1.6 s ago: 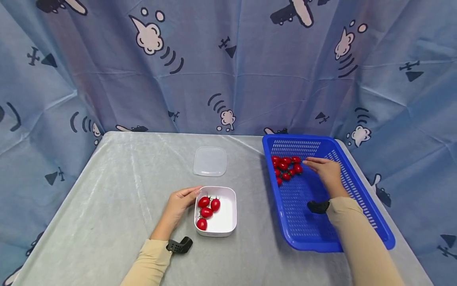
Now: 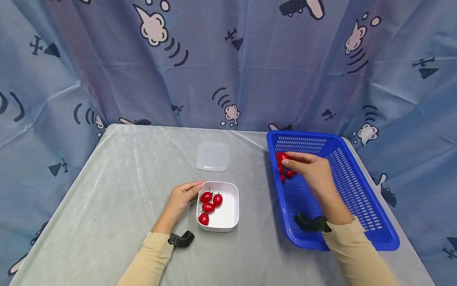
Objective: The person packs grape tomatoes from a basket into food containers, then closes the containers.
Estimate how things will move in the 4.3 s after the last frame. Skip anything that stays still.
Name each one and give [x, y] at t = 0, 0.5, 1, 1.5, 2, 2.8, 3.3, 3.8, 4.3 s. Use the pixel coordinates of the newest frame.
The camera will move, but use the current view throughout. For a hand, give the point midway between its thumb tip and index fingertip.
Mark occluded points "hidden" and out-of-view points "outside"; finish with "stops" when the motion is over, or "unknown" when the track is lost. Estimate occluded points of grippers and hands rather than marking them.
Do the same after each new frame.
red grape tomato: [284, 158] [250, 171] [219, 187] [214, 189] stops
right hand: [293, 155] [259, 169] [227, 185] [222, 188] [222, 190] [256, 168] [295, 148] [307, 154] [307, 161]

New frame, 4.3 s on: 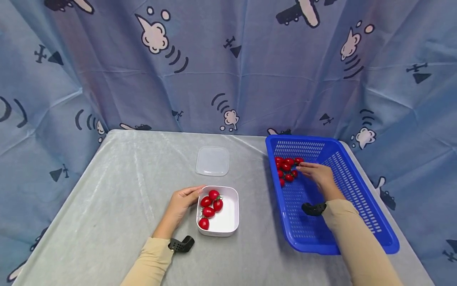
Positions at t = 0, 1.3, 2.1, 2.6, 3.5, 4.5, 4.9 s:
grape tomato with green stem: [294, 173] [300, 159] [268, 161] [245, 173] [217, 195] [207, 203] [207, 203]
right hand: [306, 165] [305, 154] [275, 157] [254, 170] [224, 192] [222, 193] [258, 167]

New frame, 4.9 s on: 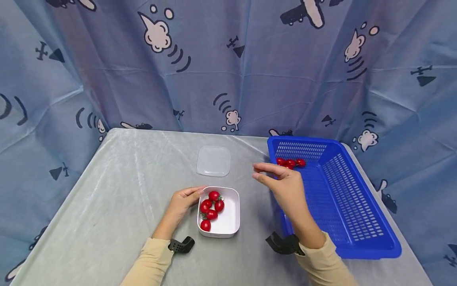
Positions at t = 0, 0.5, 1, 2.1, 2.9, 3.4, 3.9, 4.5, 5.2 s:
grape tomato with green stem: [290, 179] [290, 179] [290, 179] [290, 179] [298, 167] [290, 167] [282, 169] [256, 179] [237, 185]
right hand: [260, 169] [291, 158] [301, 157] [299, 171] [302, 166] [299, 161] [289, 165] [264, 176] [244, 183]

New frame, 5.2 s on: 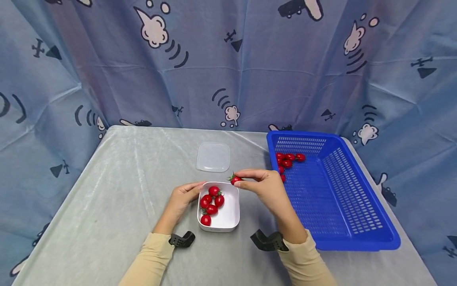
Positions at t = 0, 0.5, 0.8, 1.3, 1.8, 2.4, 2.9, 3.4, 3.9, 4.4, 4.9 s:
grape tomato with green stem: [236, 180] [223, 190] [216, 197] [213, 200] [216, 202] stops
red grape tomato: [300, 157] [300, 157] [300, 157] [300, 157] [300, 157] [300, 157] [300, 157] [300, 157] [300, 158] [299, 158] [297, 136]
right hand: [243, 178] [229, 189] [222, 195] [220, 198] [246, 178] [302, 144] [308, 145] [312, 149] [309, 154] [308, 155] [308, 133]

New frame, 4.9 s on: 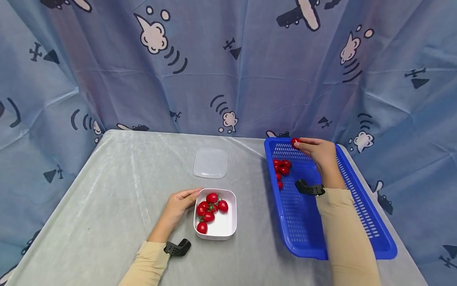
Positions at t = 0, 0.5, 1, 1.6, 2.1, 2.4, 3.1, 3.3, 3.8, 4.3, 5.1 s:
red grape tomato: [295, 142] [269, 154] [238, 184] [215, 197] [206, 200] [204, 200] [209, 197] stops
right hand: [306, 140] [279, 152] [247, 182] [223, 195] [214, 199] [215, 197] [283, 151] [290, 149] [296, 152] [295, 160] [291, 169]

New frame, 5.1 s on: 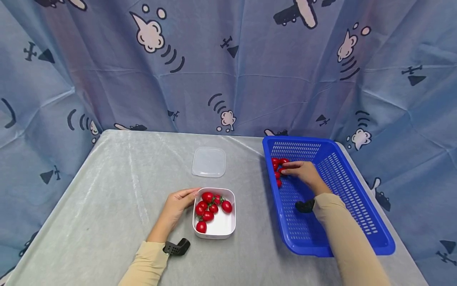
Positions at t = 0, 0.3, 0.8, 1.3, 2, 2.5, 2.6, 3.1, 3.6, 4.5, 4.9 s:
red grape tomato: [282, 169] [282, 170] [287, 158] [276, 157] [247, 173] [230, 191] [229, 189] [221, 203] [212, 212] stops
right hand: [290, 168] [289, 169] [294, 155] [283, 153] [254, 169] [237, 187] [236, 186] [226, 200] [217, 209] stops

